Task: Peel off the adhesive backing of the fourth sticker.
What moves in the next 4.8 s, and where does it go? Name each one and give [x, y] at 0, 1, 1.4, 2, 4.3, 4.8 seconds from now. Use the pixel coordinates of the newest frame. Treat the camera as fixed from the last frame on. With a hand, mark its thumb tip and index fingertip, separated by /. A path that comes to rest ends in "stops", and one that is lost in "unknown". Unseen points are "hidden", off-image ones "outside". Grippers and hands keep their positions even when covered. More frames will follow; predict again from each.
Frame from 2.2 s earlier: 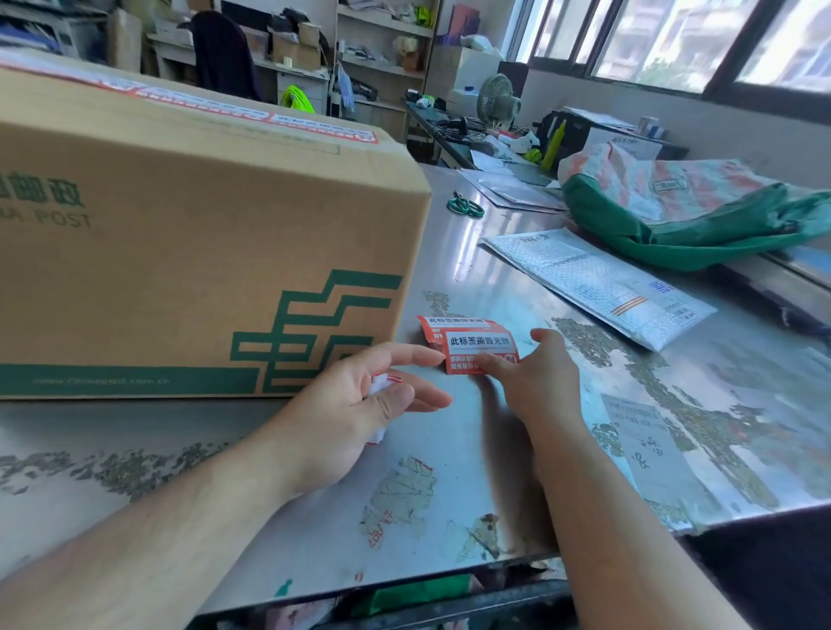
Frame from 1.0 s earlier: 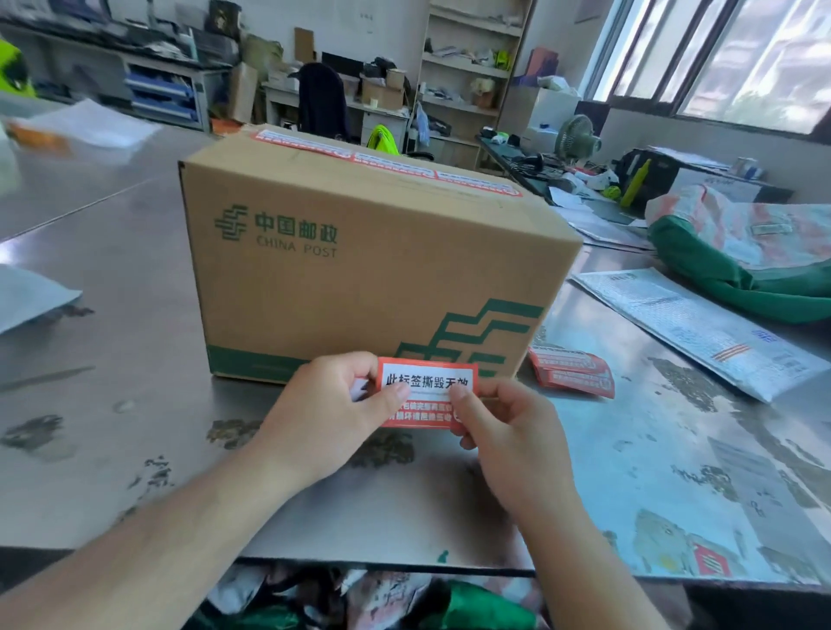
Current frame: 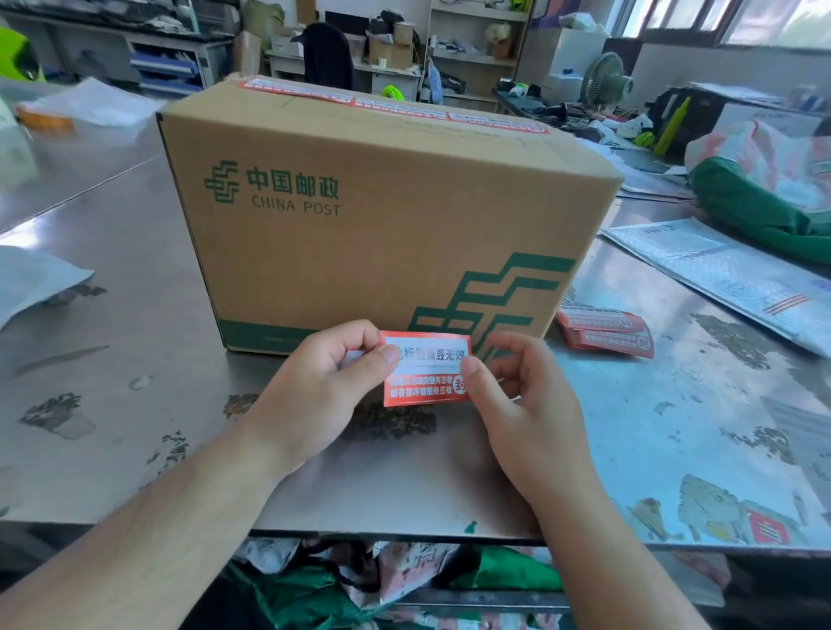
red and white seal sticker: [426, 368] [420, 373] [421, 384] [426, 382] [413, 386] [417, 386]
left hand: [396, 346]/[370, 376] [406, 353]/[417, 365] [396, 373]/[408, 376] [402, 376]/[407, 380] [410, 375]/[411, 377] [412, 369]/[409, 375]
right hand: [469, 359]/[481, 349] [461, 383]/[421, 367] unknown

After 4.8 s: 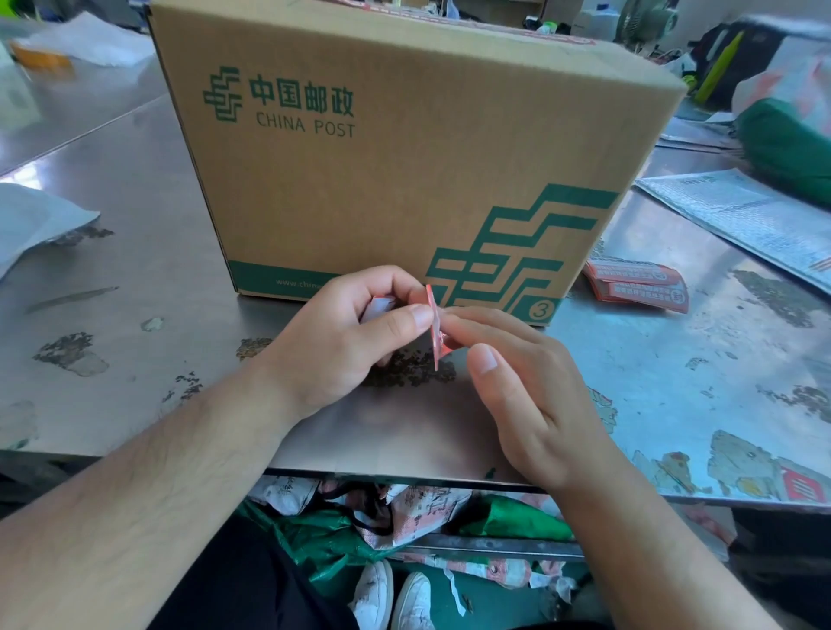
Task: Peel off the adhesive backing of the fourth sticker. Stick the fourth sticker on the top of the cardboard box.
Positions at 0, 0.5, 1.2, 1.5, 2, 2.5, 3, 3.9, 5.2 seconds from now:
red and white seal sticker: [438, 330] [436, 326] [456, 337] [459, 340] [463, 343] [476, 306] [468, 320] [465, 281] outside
bunch of white sticker backing papers: [378, 309] [384, 310] [395, 325] [398, 328] [399, 329] [415, 292] [397, 306] [366, 309] outside
left hand: [433, 311]/[429, 319] [432, 311]/[429, 324] [444, 333]/[441, 338] [451, 335]/[448, 341] [449, 339]/[449, 344] [388, 277]/[395, 298] [396, 295]/[379, 305] [445, 319]/[435, 271] outside

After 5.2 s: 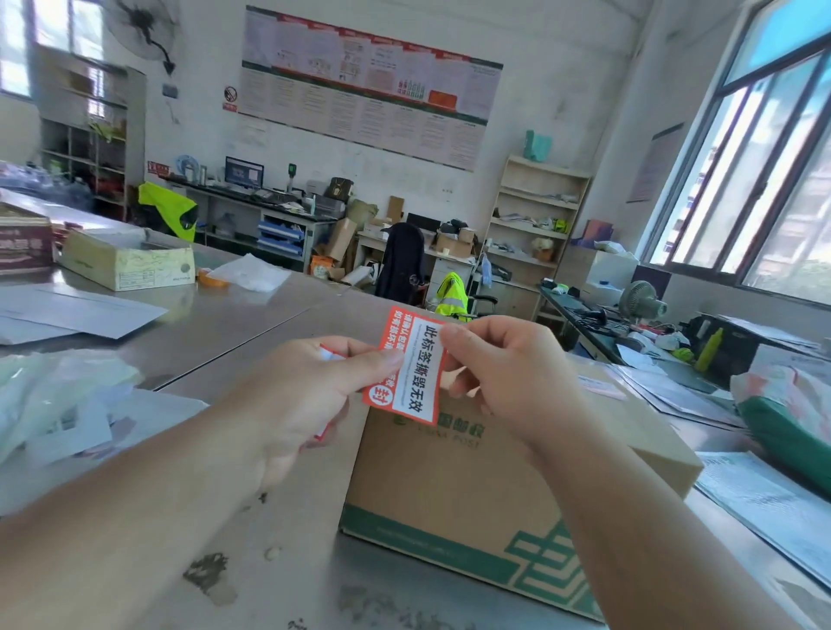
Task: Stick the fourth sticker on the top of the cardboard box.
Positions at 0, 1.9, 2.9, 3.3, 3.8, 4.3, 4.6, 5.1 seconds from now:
red and white seal sticker: [409, 365] [398, 332] [399, 337] [404, 336] [406, 335] [410, 338] [412, 341] [406, 334]
bunch of white sticker backing papers: [327, 360] [356, 349] [349, 353] hidden hidden hidden hidden hidden
left hand: [398, 349]/[398, 370] [417, 327]/[384, 339] [398, 315]/[386, 344] [397, 316]/[391, 355] [402, 320]/[397, 350] [398, 318]/[397, 347] [396, 324]/[399, 347] [395, 328]/[391, 357]
right hand: [447, 324]/[441, 356] [415, 313]/[430, 326] [411, 315]/[429, 331] [407, 321]/[422, 319] [401, 334]/[415, 323] [409, 313]/[438, 334] [415, 314]/[441, 324] [399, 337]/[424, 332]

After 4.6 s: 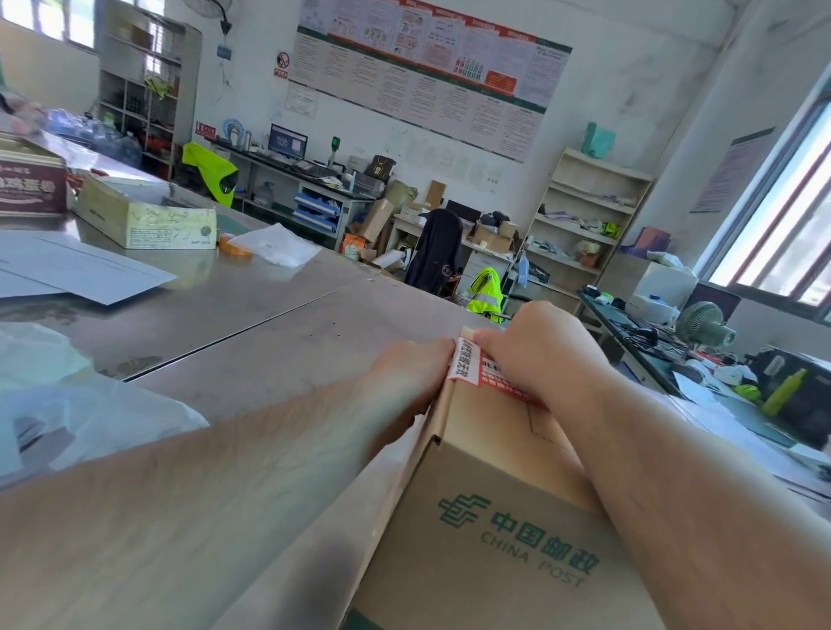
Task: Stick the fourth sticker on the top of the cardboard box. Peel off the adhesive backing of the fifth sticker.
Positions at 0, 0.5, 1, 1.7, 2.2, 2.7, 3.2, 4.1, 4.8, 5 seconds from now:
left hand: [446, 337]/[445, 368] [451, 350]/[436, 386] [322, 359]/[366, 412] outside outside outside outside outside outside outside
right hand: [475, 327]/[506, 343] [458, 366]/[490, 359] [550, 417]/[573, 446] outside outside outside outside outside outside outside

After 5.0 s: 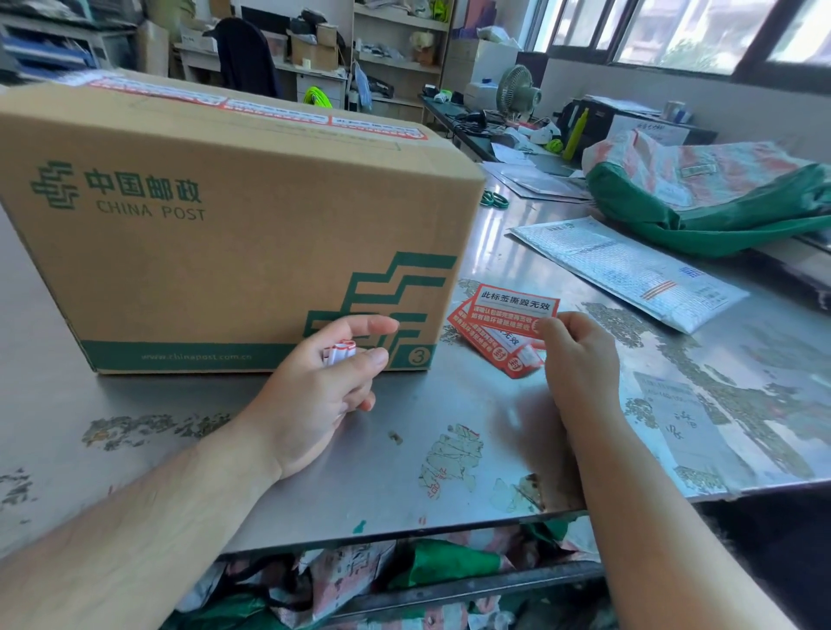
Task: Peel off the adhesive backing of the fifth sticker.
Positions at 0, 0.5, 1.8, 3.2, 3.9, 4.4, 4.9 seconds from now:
red and white seal sticker: [513, 312] [449, 356] [396, 377] [373, 384] stops
bunch of white sticker backing papers: [339, 352] [330, 360] [308, 369] [316, 370] [312, 370] [314, 373] [317, 374]
left hand: [382, 357]/[399, 332] [376, 332]/[398, 345] [361, 354]/[356, 379] [375, 360]/[384, 369] [367, 375]/[379, 374] [367, 378]/[372, 383] [369, 377]/[368, 384]
right hand: [548, 321]/[534, 333] [484, 399]/[465, 400] [440, 357]/[433, 373] [403, 390]/[392, 357] [408, 389]/[395, 364] stops

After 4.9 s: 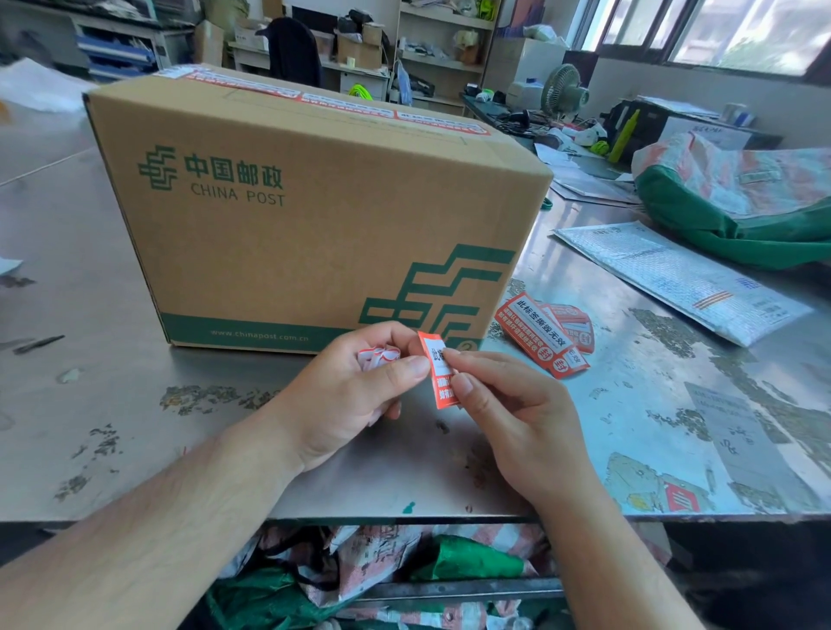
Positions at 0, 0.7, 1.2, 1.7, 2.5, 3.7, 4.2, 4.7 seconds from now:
red and white seal sticker: [439, 370] [445, 370] [444, 371] [441, 376] [433, 367] [457, 400] [470, 369] [455, 373]
bunch of white sticker backing papers: [378, 357] [391, 358] [393, 360] [396, 362] [391, 358] [411, 388] [379, 355] [396, 366]
left hand: [427, 363]/[425, 371] [432, 367]/[430, 376] [438, 366]/[433, 375] [437, 369]/[429, 382] [433, 361]/[437, 377] [452, 394]/[447, 402] [419, 364]/[413, 372] [428, 358]/[403, 375]
right hand: [457, 377]/[447, 354] [484, 360]/[427, 355] [485, 361]/[430, 369] [469, 370]/[430, 378] [465, 371]/[419, 377] [468, 359]/[455, 396] [499, 337]/[471, 365] [490, 348]/[465, 377]

